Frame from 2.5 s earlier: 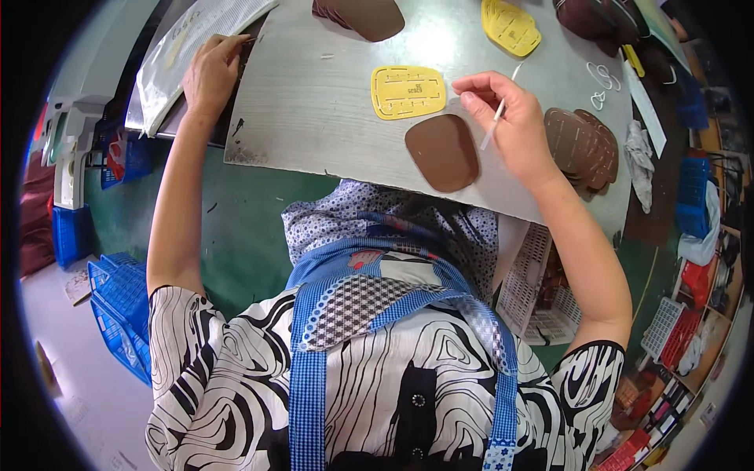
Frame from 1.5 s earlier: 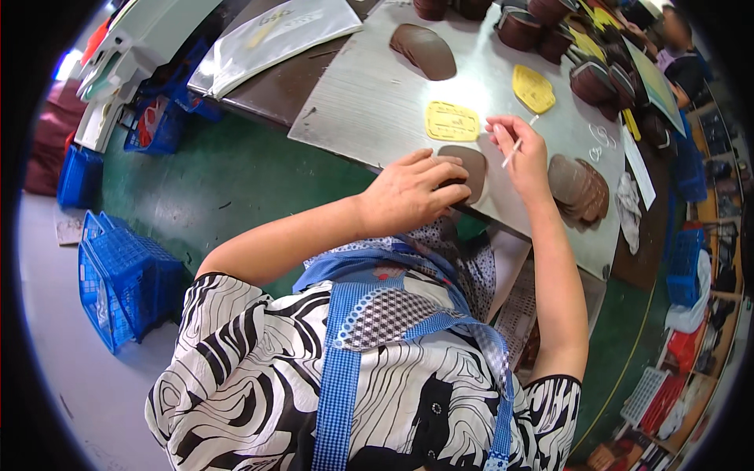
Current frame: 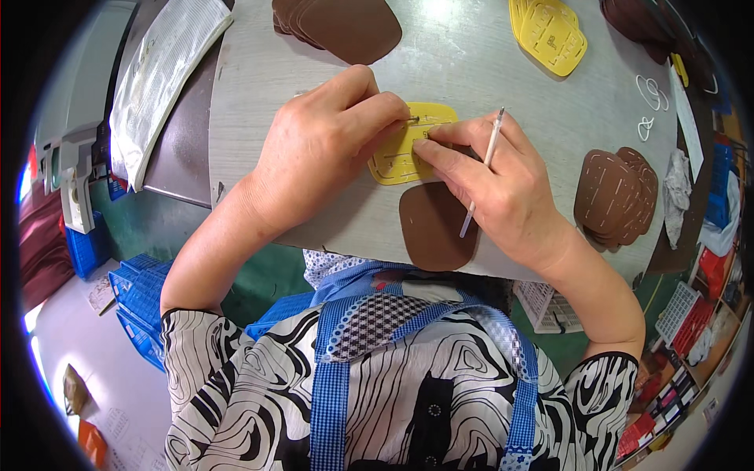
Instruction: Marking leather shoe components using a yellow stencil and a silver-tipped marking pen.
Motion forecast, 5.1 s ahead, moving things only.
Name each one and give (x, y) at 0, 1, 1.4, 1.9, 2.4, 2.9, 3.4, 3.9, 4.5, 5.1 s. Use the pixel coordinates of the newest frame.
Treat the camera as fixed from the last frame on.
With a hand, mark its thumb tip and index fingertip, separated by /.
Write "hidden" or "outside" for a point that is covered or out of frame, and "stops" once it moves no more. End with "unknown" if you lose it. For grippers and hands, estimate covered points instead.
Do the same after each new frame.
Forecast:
white marking pen: (482, 173) (478, 177) (477, 177) (476, 171) (471, 170) (474, 170) (471, 172) (476, 171) (480, 168) (507, 158)
thin dark metal tool: (411, 119) (413, 124) (409, 125) (387, 112) (388, 137) (411, 126) (410, 122) (391, 128) (376, 131) hidden
left hand: (385, 128)/(392, 118) (382, 141)/(399, 125) (378, 135)/(393, 126) (379, 113)/(390, 89) (362, 134)/(378, 125) (379, 130)/(395, 119) (382, 130)/(399, 119) (367, 133)/(380, 126) (350, 137)/(362, 130) (195, 79)/(194, 71)
right hand: (447, 170)/(431, 145) (445, 175)/(425, 146) (442, 174)/(424, 150) (441, 172)/(424, 148) (445, 175)/(420, 146) (448, 173)/(420, 142) (446, 172)/(417, 139) (455, 169)/(419, 136) (463, 167)/(421, 134) (457, 147)/(437, 122)

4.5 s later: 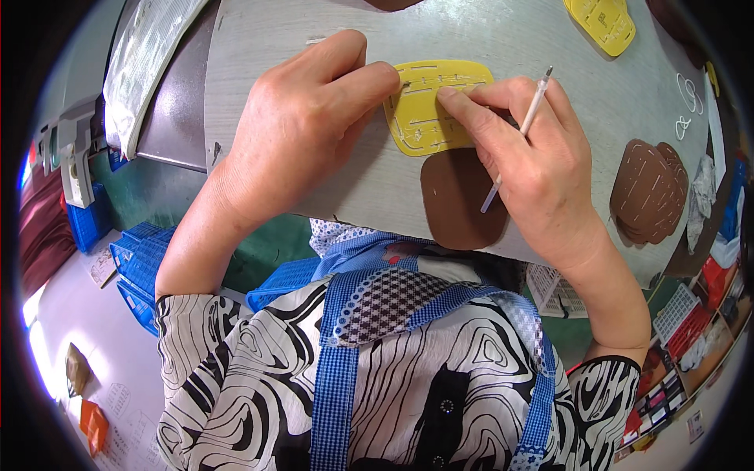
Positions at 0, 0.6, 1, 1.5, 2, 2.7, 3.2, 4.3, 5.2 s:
yellow slotted stencil: (438, 107) (438, 107) (472, 100) (540, 66) (535, 166) (510, 171) stops
white marking pen: (517, 139) (549, 132) (543, 114) (606, 124) (599, 208) (582, 197) (621, 205) (610, 146) (615, 205)
brown leather piece: (463, 199) (463, 199) (463, 199) (463, 199) (463, 199) (507, 178) hidden hidden hidden
left hand: (371, 91)/(386, 83) (194, 34)/(193, 27) (192, 60)/(182, 38) (431, 235)/(465, 207) (445, 205)/(477, 182) (468, 201)/(489, 158) (467, 193)/(490, 167) (462, 193)/(488, 176) (465, 186)/(478, 151)
right hand: (496, 136)/(454, 94) (492, 113)/(474, 82) (501, 137)/(492, 63) (572, 65)/(579, 53) (568, 162)/(583, 157) (540, 164)/(549, 158) (614, 161)/(580, 122) (557, 127)/(560, 135) (554, 177)/(549, 183)

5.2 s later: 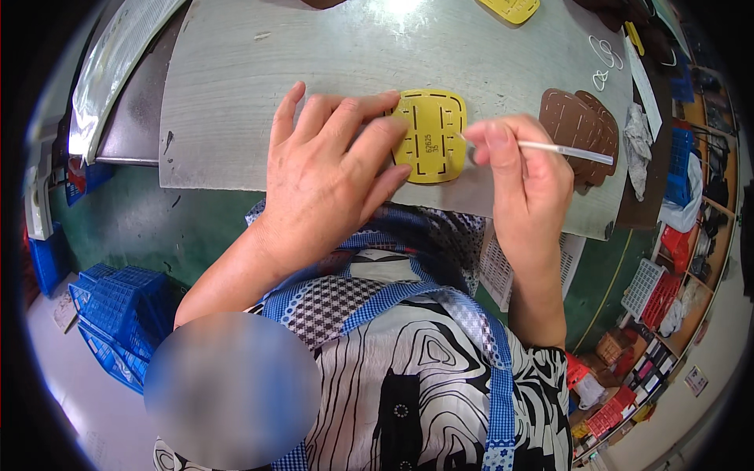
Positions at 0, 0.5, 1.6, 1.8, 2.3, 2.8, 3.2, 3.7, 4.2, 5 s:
yellow slotted stencil: (428, 135) (425, 136) (430, 134) (431, 136) (428, 134) (428, 135) (431, 133) (423, 138) (536, 148) (435, 140)
white marking pen: (540, 146) (480, 114) (544, 149) (520, 113) (518, 183) (520, 125) (523, 176) (479, 146) (601, 192) (513, 151)
brown leather piece: hidden hidden hidden hidden hidden hidden hidden (424, 147) (566, 131) (566, 131)
brown leather piece: hidden hidden hidden hidden hidden hidden hidden hidden (425, 124) (433, 143)
left hand: (393, 164)/(400, 126) (397, 163)/(398, 119) (397, 162)/(419, 127) (399, 162)/(427, 131) (395, 159)/(421, 126) (394, 160)/(423, 128) (399, 155)/(425, 124) (379, 153)/(404, 89) (383, 226)/(408, 161) (396, 175)/(412, 134)
right hand: (473, 131)/(471, 143) (421, 104)/(431, 109) (487, 130)/(468, 141) (472, 95)/(465, 108) (462, 170)/(461, 181) (473, 110)/(472, 121) (478, 156)/(474, 164) (425, 138)/(462, 108) (577, 151)/(577, 134) (469, 121)/(475, 108)

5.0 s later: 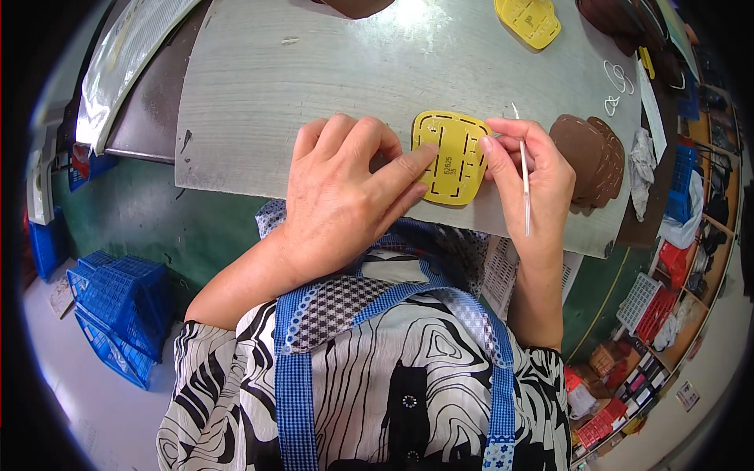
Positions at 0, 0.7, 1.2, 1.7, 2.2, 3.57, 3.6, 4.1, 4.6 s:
white marking pen: (523, 171) (491, 119) (496, 129) (538, 195) (494, 151) (514, 221) (515, 217) (536, 166) (525, 176)
left hand: (411, 188)/(430, 150) (407, 185)/(424, 163) (404, 184)/(425, 158) (406, 179)/(424, 150) (409, 176)/(416, 135) (408, 175)/(435, 147) (409, 175)/(435, 147) (405, 174)/(434, 148) (403, 175)/(429, 147)
right hand: (484, 140)/(490, 127) (435, 120)/(436, 123) (452, 114)/(457, 118) (491, 173)/(487, 180) (442, 140)/(449, 146) (468, 202)/(463, 210) (468, 206)/(462, 213) (492, 140)/(484, 150) (480, 160)/(478, 170)

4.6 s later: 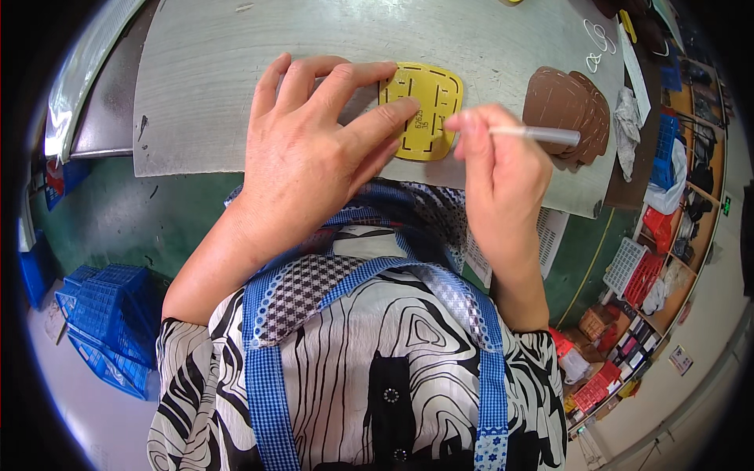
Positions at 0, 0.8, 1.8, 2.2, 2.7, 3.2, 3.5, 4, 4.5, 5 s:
yellow slotted stencil: (421, 112) (407, 113) (424, 49) stops
white marking pen: (511, 131) (447, 115) (484, 150) (476, 156) (480, 170) (194, 19) (161, 31) (164, 10) hidden hidden
brown leather piece: hidden (409, 109) (568, 108) stops
left hand: (378, 137)/(405, 105) (349, 123)/(402, 50) (378, 148)/(388, 132) (381, 172)/(382, 165) (387, 180)/(380, 169) (175, 72)/(167, 82) (147, 78)/(141, 95) (145, 64)/(138, 77) (123, 45)/(115, 32) unknown
right hand: (462, 114)/(460, 127) (419, 101)/(451, 67) (452, 129)/(407, 136) (451, 139)/(413, 162) (417, 149)/(409, 160) (437, 131)/(421, 92) (403, 108)/(387, 94) (276, 85)/(257, 61) unknown

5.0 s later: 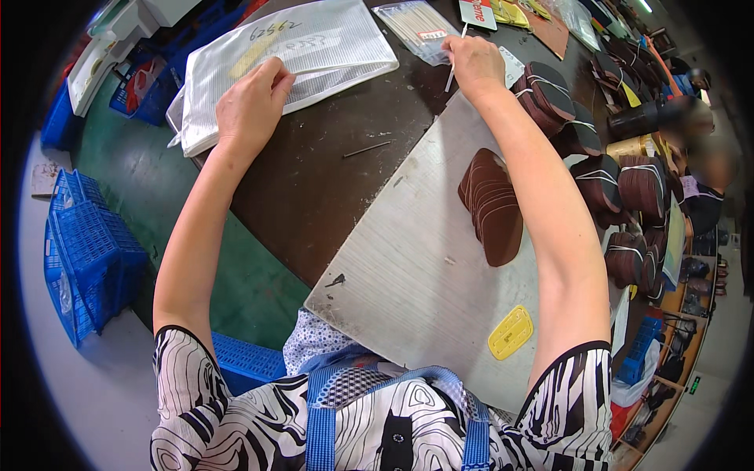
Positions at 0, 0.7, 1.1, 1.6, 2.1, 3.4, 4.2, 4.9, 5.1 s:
white marking pen: (456, 59) (429, 69) (435, 70) (464, 205) (551, 366) (517, 364) (499, 367) (490, 375) (486, 373)
white marking pen: hidden hidden hidden (472, 146) (561, 319) (526, 377) (512, 376) (498, 383) (495, 382)
clear bag of pen refills: (417, 29) (412, 49) (413, 60) (426, 76) stops
left hand: (291, 77)/(279, 79) (397, 87)/(397, 81) (384, 81)/(383, 75) (406, 180)/(408, 161) (490, 320)/(478, 314) (496, 343)/(476, 345) (470, 339)/(451, 342) (457, 344)/(440, 349) (454, 347)/(435, 350)
right hand: (450, 52)/(444, 45) (400, 59)/(409, 56) (411, 71)/(419, 50) (443, 144)/(425, 161) (562, 314)/(526, 317) (532, 355)/(510, 388) (511, 360)/(492, 391) (500, 375)/(476, 400) (495, 373)/(471, 399)

